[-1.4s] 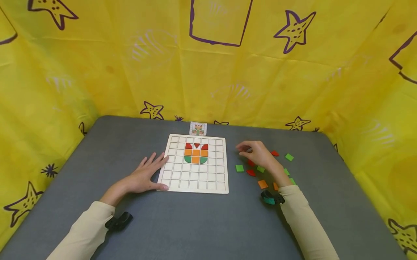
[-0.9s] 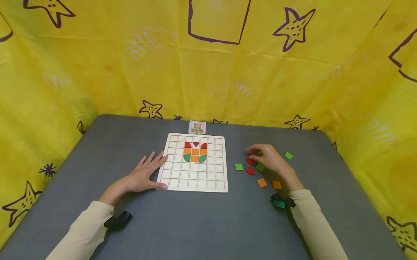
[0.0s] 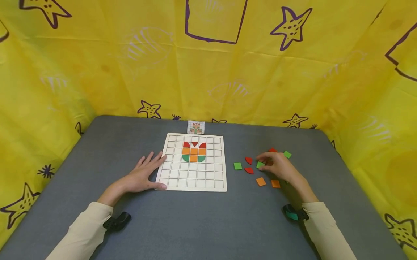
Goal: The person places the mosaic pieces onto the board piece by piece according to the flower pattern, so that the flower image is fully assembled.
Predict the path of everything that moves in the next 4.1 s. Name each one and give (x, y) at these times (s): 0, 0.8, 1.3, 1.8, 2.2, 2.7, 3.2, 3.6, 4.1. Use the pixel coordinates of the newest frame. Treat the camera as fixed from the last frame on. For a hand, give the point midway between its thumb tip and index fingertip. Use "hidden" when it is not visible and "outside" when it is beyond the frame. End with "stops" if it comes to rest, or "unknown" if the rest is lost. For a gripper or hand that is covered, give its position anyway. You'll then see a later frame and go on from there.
light green square tile: (260, 165) (252, 161) (234, 160) (219, 159) (205, 161) (195, 164) stops
right hand: (256, 165) (249, 160) (230, 160) (214, 160) (198, 161) (188, 162) (185, 165) (185, 165) (195, 162)

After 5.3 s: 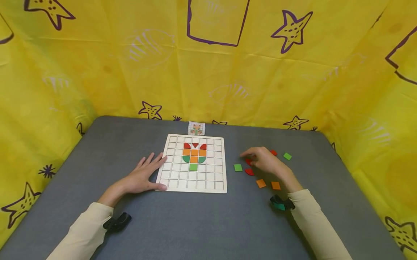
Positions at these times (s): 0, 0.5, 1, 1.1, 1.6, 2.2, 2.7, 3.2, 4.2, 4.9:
red quarter-circle tile: (248, 162) (251, 161) (249, 160) (247, 160) (236, 157) (217, 160) (206, 162) (202, 168) stops
right hand: (245, 161) (247, 163) (247, 159) (246, 158) (234, 156) (215, 159) (203, 162) (198, 166) (212, 162) (252, 158)

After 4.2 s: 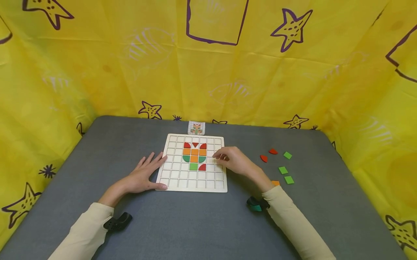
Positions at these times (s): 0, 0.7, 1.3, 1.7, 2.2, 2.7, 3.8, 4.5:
red quarter-circle tile: (264, 158) (264, 158) (264, 159) (265, 159) (267, 157) (268, 155) (242, 152) (228, 154)
right hand: (212, 162) (252, 157) (264, 161) (263, 160) (263, 161) (264, 158) (239, 152) (224, 154)

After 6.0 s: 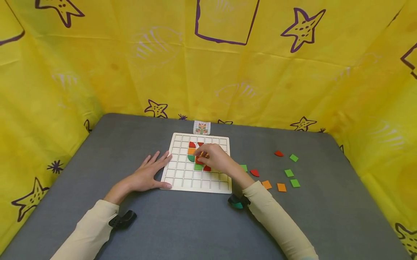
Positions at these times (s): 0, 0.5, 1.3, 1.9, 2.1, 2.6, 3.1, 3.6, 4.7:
red quarter-circle tile: (199, 159) (190, 164) stops
right hand: (193, 159) (184, 162) (182, 164) (182, 164) (183, 164) (188, 160) (211, 158) (232, 160) (241, 165)

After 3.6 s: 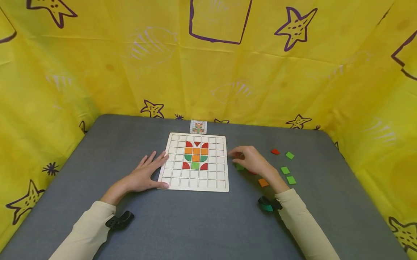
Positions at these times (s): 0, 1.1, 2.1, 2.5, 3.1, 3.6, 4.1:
light green square tile: (240, 167) (242, 166) (222, 165) (220, 164) (213, 167) stops
right hand: (229, 159) (237, 164) (217, 162) (213, 161) (207, 164) stops

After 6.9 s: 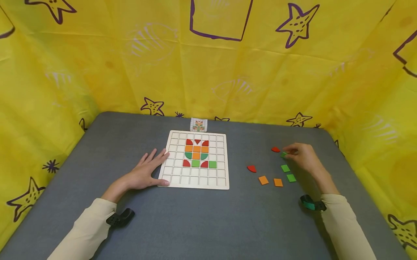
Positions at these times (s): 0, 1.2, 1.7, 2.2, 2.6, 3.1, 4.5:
light green square tile: (285, 155) (244, 149) (230, 151) (216, 150) (201, 154) (180, 160) (176, 163)
right hand: (284, 154) (242, 147) (227, 150) (212, 150) (196, 153) (176, 160) (173, 161)

